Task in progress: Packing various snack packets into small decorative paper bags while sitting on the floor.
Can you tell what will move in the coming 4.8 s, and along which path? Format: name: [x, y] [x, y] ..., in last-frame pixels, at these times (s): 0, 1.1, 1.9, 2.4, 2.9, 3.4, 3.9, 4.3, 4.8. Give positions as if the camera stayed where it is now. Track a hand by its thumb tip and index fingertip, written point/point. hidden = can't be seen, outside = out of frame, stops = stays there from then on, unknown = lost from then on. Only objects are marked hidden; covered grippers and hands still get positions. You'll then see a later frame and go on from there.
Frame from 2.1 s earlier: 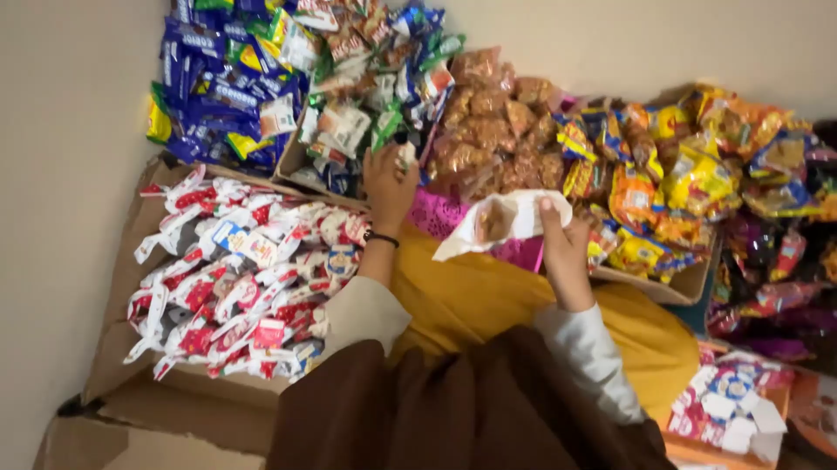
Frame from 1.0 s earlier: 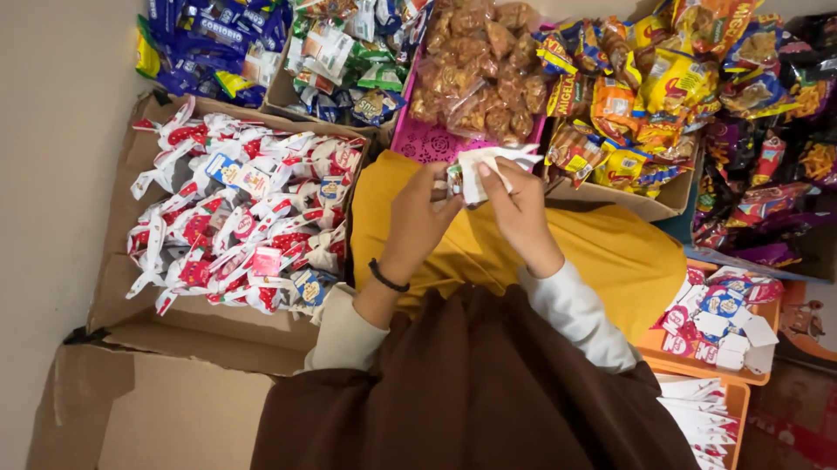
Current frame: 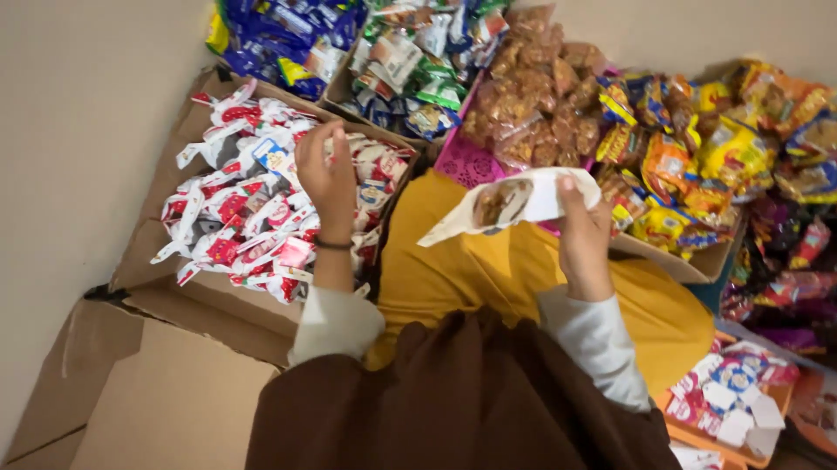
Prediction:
white penguin treat bag: [517, 202] [481, 122] [489, 148] [512, 245] [572, 295] [626, 334] [674, 337] [692, 361] [719, 403]
small green and white snack packet: [513, 204] [479, 123] [484, 154] [499, 248] hidden hidden hidden hidden hidden
blue cookie packet: hidden hidden [340, 64] [453, 254] [541, 297] [595, 330] [636, 335] [673, 348] [715, 399]
red, white and green snack packet: hidden [402, 81] [414, 95] stops
left hand: [340, 131]/[343, 124] [347, 52]/[349, 25] [345, 92]/[338, 94] [454, 257]/[472, 256] [539, 316]/[571, 318] [606, 369]/[606, 375] [627, 349]/[632, 345] [665, 356]/[676, 347] [619, 323]/[661, 306]
right hand: [566, 181]/[559, 182] [519, 100]/[515, 101] [531, 130]/[523, 135] [549, 224]/[534, 241] [594, 293]/[580, 316] [643, 320]/[623, 343] [722, 343]/[690, 349] [729, 364]/[693, 365] [779, 413]/[764, 417]

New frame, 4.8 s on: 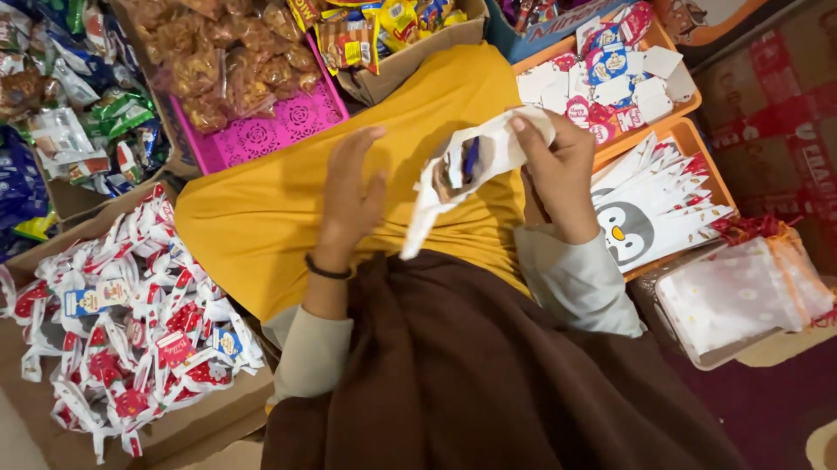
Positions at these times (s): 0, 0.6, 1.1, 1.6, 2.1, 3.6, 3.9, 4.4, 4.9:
white penguin treat bag: [476, 157] [465, 150] [467, 163] [469, 197] [479, 194] [468, 188] [466, 189] [466, 197] [461, 203]
blue cookie packet: [471, 158] [485, 145] hidden hidden hidden hidden hidden hidden hidden
red gift tag: hidden hidden hidden hidden hidden [562, 100] [591, 107] [517, 110] [490, 130]
left hand: [383, 173]/[383, 130] [474, 175]/[460, 127] [473, 174]/[476, 147] [478, 165]/[473, 153] [449, 145]/[466, 139] [425, 143]/[444, 142] [433, 142]/[450, 141] [451, 161]/[470, 158] [444, 168]/[465, 165]
right hand: [512, 116]/[511, 130] [512, 157]/[521, 132] [494, 154]/[490, 152] [509, 141]/[502, 143] [546, 148]/[526, 151] [546, 103]/[549, 106] [601, 96]/[587, 93] [519, 116]/[526, 123] [530, 112]/[520, 101]

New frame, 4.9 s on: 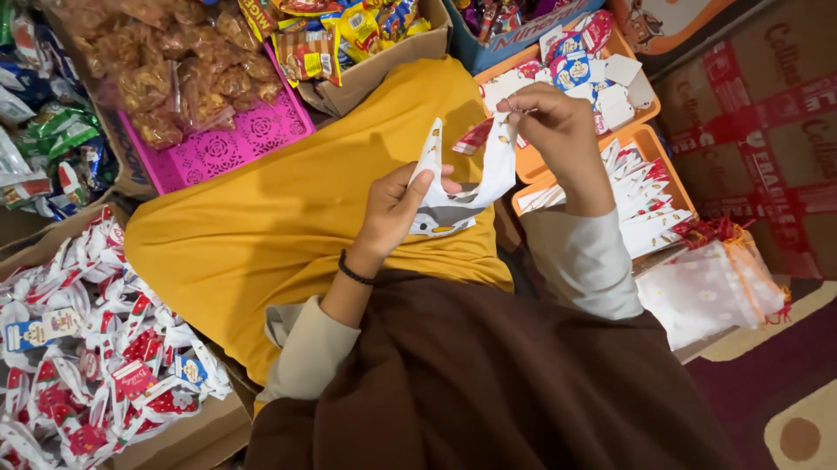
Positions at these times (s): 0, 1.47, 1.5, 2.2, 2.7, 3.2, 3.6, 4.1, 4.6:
white penguin treat bag: [447, 209] [495, 171] [495, 173] [444, 195] [429, 177] [461, 192] [472, 192] [486, 202] [485, 211]
red gift tag: [473, 136] [496, 143] [494, 143] [502, 166] [505, 179] hidden hidden hidden hidden
left hand: [430, 175]/[450, 171] [494, 198]/[490, 173] [492, 199]/[490, 170] [408, 159]/[425, 152] [387, 136]/[403, 127] [422, 145]/[444, 137] [452, 162]/[475, 155] [483, 208]/[477, 214] [470, 180]/[475, 197]
right hand: [512, 118]/[503, 107] [525, 164]/[519, 159] [526, 164]/[520, 159] [502, 192]/[500, 134] [508, 187]/[497, 141] [530, 153]/[564, 127] [515, 153]/[512, 137] [490, 177]/[490, 159] [523, 178]/[517, 146]

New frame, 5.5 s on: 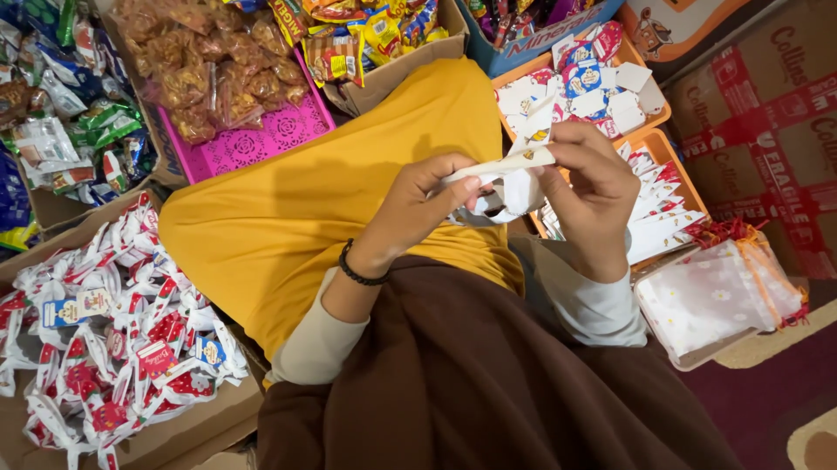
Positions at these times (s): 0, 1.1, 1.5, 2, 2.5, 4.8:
white penguin treat bag: [500, 193] [496, 219] [485, 192] [477, 164] [450, 157] outside
red gift tag: hidden [526, 260] [533, 202] [542, 124] hidden hidden
left hand: [481, 179]/[485, 190] [485, 183]/[487, 197] [468, 164]/[488, 151] [435, 149]/[446, 147] [381, 129]/[384, 121] [123, 460]/outside
right hand: [535, 160]/[536, 151] [528, 193]/[531, 157] [514, 174]/[490, 177] [543, 160]/[535, 145] [548, 137]/[534, 139] unknown

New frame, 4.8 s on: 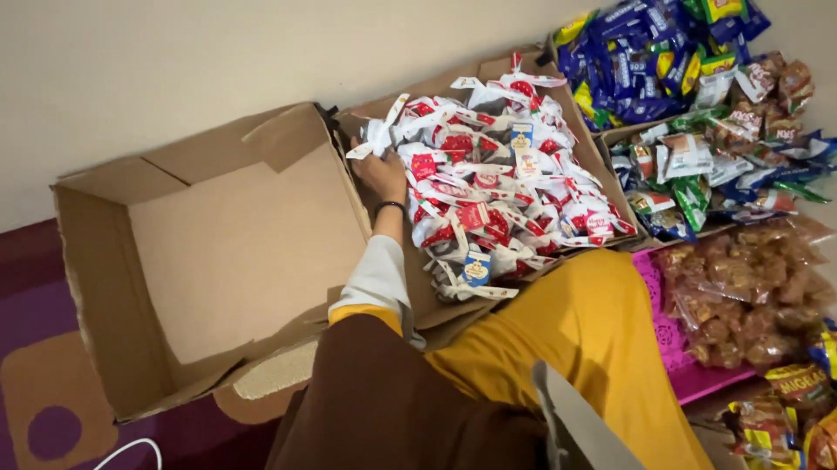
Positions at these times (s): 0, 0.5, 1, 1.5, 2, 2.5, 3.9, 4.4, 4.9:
white penguin treat bag: [377, 138] [380, 141] [405, 191] stops
left hand: [393, 153]/[358, 137] [391, 160]/[344, 140] [606, 312]/[624, 302] [655, 382]/[661, 373] [646, 396]/[651, 386] [650, 414]/[660, 405] [769, 462]/[792, 458] [804, 438]/[836, 413] [757, 400]/[759, 394]

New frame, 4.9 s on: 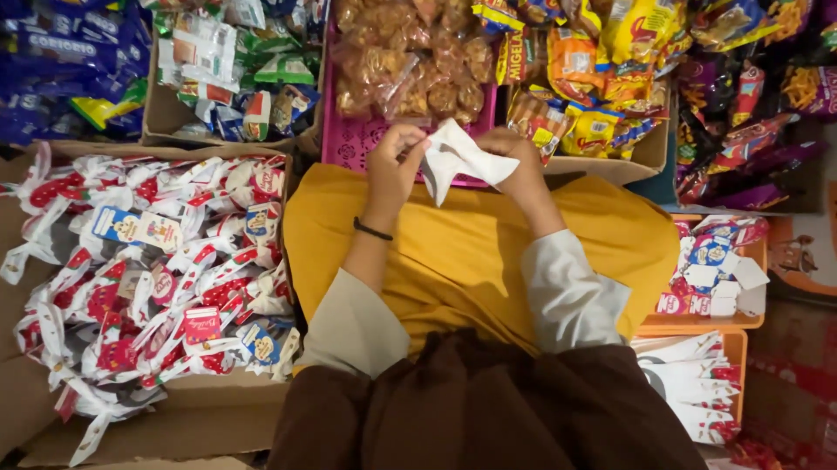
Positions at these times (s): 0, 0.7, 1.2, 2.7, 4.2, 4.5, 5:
white penguin treat bag: [458, 157] [443, 125] [430, 97] [357, 89] [411, 121] [427, 136] [432, 163]
clear packet of brown snacks: hidden hidden hidden [455, 86] [426, 167] [450, 178] [467, 191]
left hand: [431, 142]/[425, 136] [437, 129]/[435, 114] [429, 129]/[430, 118] [363, 125]/[364, 84] [443, 190]/[434, 144] [444, 205]/[433, 155] [436, 224]/[451, 169]
right hand: [470, 157]/[475, 144] [449, 114]/[431, 95] [451, 77]/[435, 73] [447, 98]/[459, 72] [436, 203]/[430, 146] [447, 202]/[453, 158] [458, 191]/[477, 168]

